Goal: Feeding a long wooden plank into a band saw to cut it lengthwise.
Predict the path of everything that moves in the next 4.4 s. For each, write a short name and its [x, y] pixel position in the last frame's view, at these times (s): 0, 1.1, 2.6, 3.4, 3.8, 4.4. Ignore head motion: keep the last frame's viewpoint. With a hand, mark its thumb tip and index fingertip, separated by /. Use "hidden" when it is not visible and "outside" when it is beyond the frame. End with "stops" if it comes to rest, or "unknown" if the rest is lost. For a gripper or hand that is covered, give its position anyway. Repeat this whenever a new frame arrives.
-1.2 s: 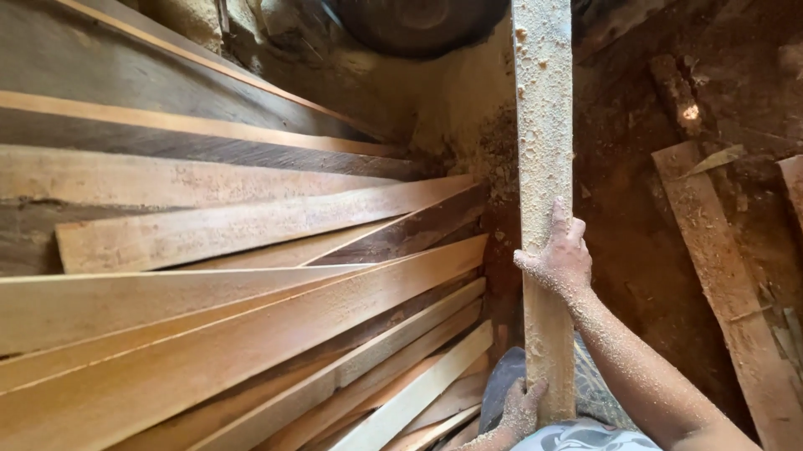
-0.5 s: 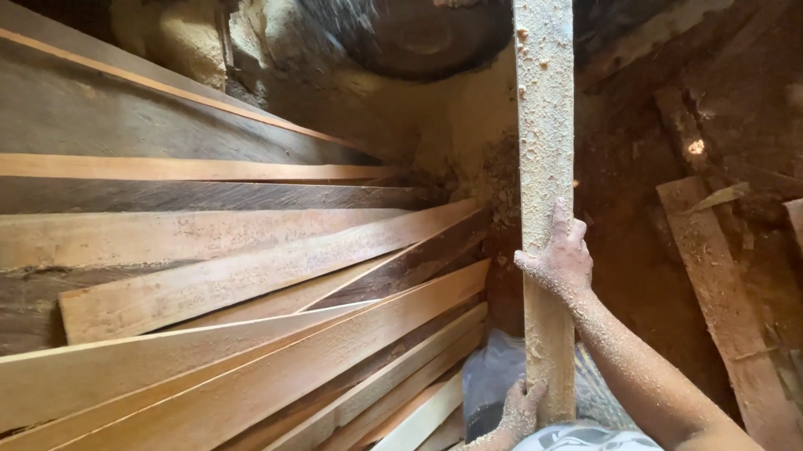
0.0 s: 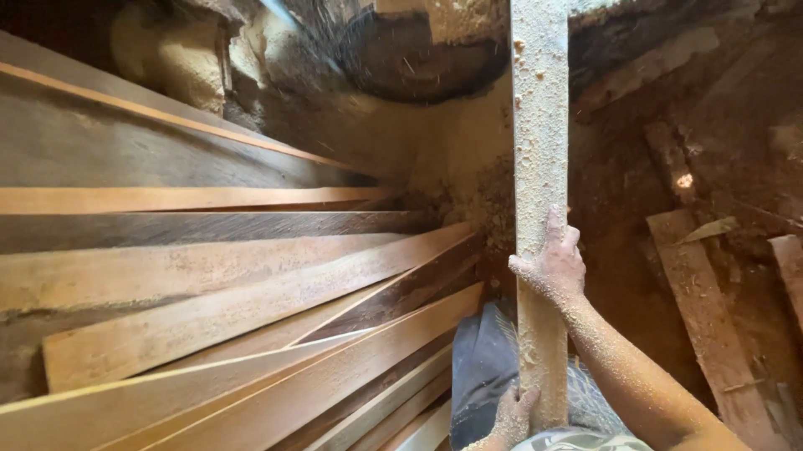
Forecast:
long sawdust-covered wooden plank: [541, 200] [530, 118] outside outside outside [534, 14]
left hand: [536, 389]/[531, 389] [522, 309]/[521, 315] [520, 178]/[518, 199] [533, 101]/[522, 135] [523, 139]/[508, 120] [509, 135]/[509, 123]
right hand: [513, 261]/[558, 206] [496, 174]/[541, 124] [498, 38]/outside outside [534, 93]/[536, 82] [540, 136]/[549, 111]

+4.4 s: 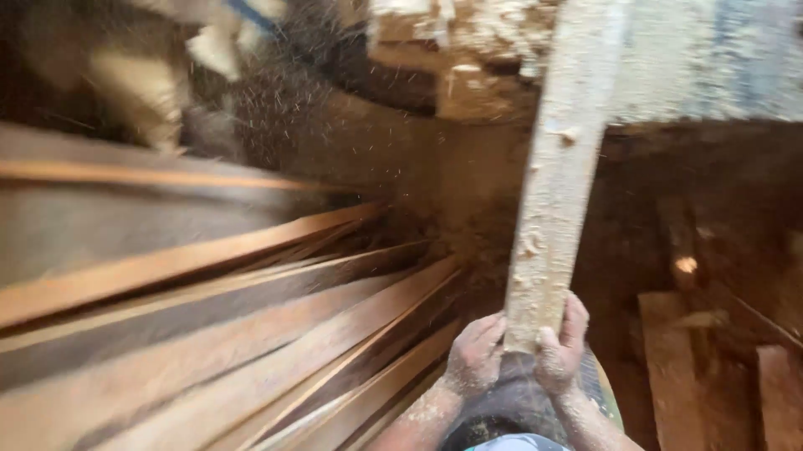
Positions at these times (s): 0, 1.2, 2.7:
long sawdust-covered wooden plank: [561, 173] [585, 78] outside
left hand: [504, 341]/[508, 320] [550, 204]/[544, 179] [540, 54]/[543, 57]
right hand: [542, 331]/[558, 295] [578, 196]/[598, 162] [597, 24]/outside

